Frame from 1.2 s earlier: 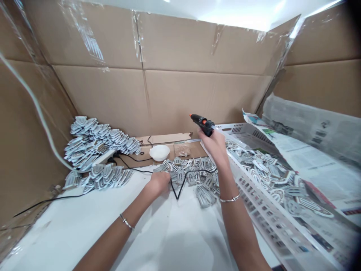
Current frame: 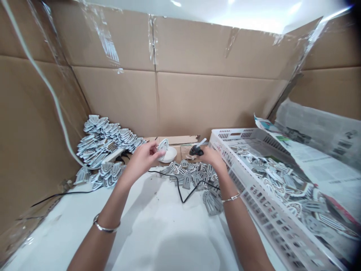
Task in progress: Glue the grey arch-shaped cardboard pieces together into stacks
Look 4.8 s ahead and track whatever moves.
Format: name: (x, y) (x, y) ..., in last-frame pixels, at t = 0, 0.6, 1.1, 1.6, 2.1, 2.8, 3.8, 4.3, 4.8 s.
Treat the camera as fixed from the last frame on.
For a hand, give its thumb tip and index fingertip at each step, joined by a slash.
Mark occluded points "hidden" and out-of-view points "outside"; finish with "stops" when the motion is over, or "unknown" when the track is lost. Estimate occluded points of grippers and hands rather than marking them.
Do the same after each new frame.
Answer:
black and orange hot glue gun: (196, 151) (195, 144) (184, 145) (183, 146) (190, 140) (196, 152) (186, 146) stops
left hand: (165, 151)/(161, 153) (166, 147)/(165, 144) (163, 144)/(163, 139) (165, 144)/(164, 139) (163, 145)/(161, 141) (163, 148)/(156, 147) (162, 146)/(160, 149) stops
right hand: (196, 158)/(199, 155) (196, 150)/(197, 149) (183, 148)/(187, 149) (187, 149)/(192, 154) (192, 143)/(193, 147) (197, 159)/(201, 156) (184, 149)/(191, 153) stops

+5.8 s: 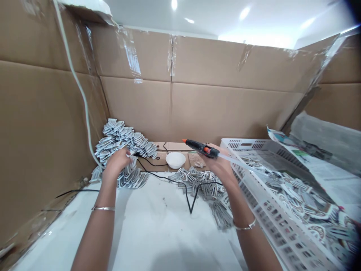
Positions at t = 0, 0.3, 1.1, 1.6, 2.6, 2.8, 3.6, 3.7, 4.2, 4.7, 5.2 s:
black and orange hot glue gun: (202, 148) (201, 149) (220, 140) (243, 138) (203, 155) (205, 157) (195, 161) (194, 161) (198, 163) stops
small stack of grey-white arch pieces: (136, 162) (128, 164) hidden hidden hidden hidden hidden hidden hidden hidden hidden
grey arch-shaped cardboard piece: hidden hidden hidden hidden hidden hidden hidden hidden hidden (186, 187) (179, 185)
grey arch-shaped cardboard piece: hidden hidden (222, 214) (229, 216) (207, 223) stops
grey arch-shaped cardboard piece: hidden hidden (228, 216) (238, 218) (218, 222) stops
right hand: (200, 151)/(203, 156) (200, 151)/(202, 155) (216, 143)/(217, 146) (235, 141)/(236, 145) (204, 162)/(207, 160) (206, 164)/(206, 160) (199, 162)/(198, 157) (200, 166)/(196, 159) (199, 193)/(189, 179) (198, 189)/(202, 166) (190, 201)/(185, 181)

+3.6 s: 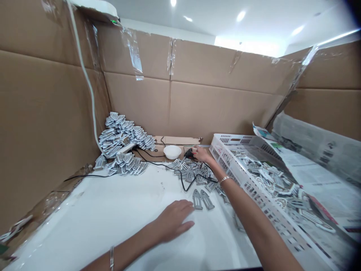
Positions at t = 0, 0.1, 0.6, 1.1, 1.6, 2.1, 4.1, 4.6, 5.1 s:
grey arch-shaped cardboard piece: hidden hidden hidden (181, 173) (175, 172) (164, 180) (176, 179) stops
left hand: (193, 224)/(196, 211) (194, 217)/(195, 200) (182, 170)/(186, 159) (183, 176)/(183, 161) (174, 175)/(172, 168) (164, 187)/(164, 185) (137, 158)/(128, 155) unknown
right hand: (193, 152)/(193, 149) (194, 156)/(191, 150) (192, 177)/(184, 167) (192, 175)/(195, 155) (185, 185)/(180, 168) (185, 184)/(181, 172) (172, 195)/(171, 194) stops

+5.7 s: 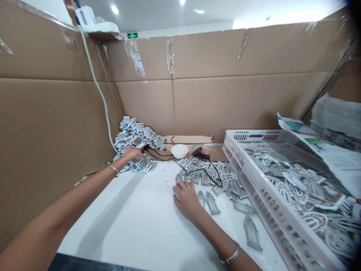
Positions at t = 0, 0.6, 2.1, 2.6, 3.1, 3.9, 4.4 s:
left hand: (145, 161)/(140, 158) (145, 163)/(142, 159) (150, 164)/(148, 160) (149, 155)/(146, 151) (151, 155)/(148, 152) stops

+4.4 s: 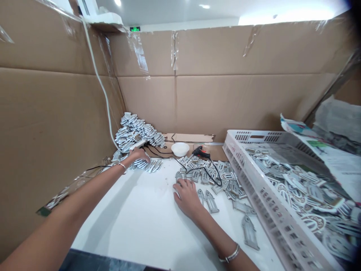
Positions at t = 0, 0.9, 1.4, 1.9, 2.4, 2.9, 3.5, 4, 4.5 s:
bunch of glued arch stacks with brown ends: (140, 163) (124, 134) (132, 138) (123, 132) (114, 126) (94, 122) (95, 123) (95, 122) (79, 119)
bunch of translucent glue sticks: hidden hidden hidden hidden (192, 109) (156, 120) (161, 132) (176, 130) (224, 116)
left hand: (150, 154)/(148, 151) (132, 138)/(131, 140) (139, 141)/(141, 142) (132, 135)/(133, 136) (124, 128)/(123, 128) (105, 122)/(104, 124) (106, 123)/(103, 124) (107, 123)/(104, 126) (92, 118)/(90, 116)

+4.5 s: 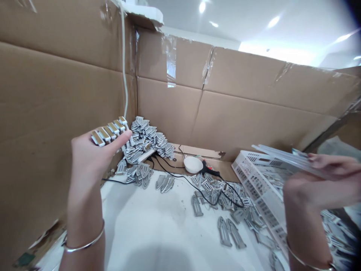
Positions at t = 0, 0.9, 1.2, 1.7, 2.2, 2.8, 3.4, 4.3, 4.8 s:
bunch of glued arch stacks with brown ends: (110, 132) (119, 133) stops
bunch of translucent glue sticks: (299, 161) (186, 143) (186, 143) (184, 145) (182, 147) (183, 150) (179, 150) (172, 148) (185, 155)
left hand: (130, 134)/(120, 128) (136, 136)/(128, 133) (139, 136)/(130, 133) stops
right hand: (300, 147)/(278, 161) (183, 141)/(187, 145) (184, 140)/(185, 147) (180, 141)/(180, 148) (178, 144)/(178, 150) (180, 144)/(178, 150) (177, 145)/(176, 151) (171, 142)/(168, 148) (183, 145)/(184, 153)

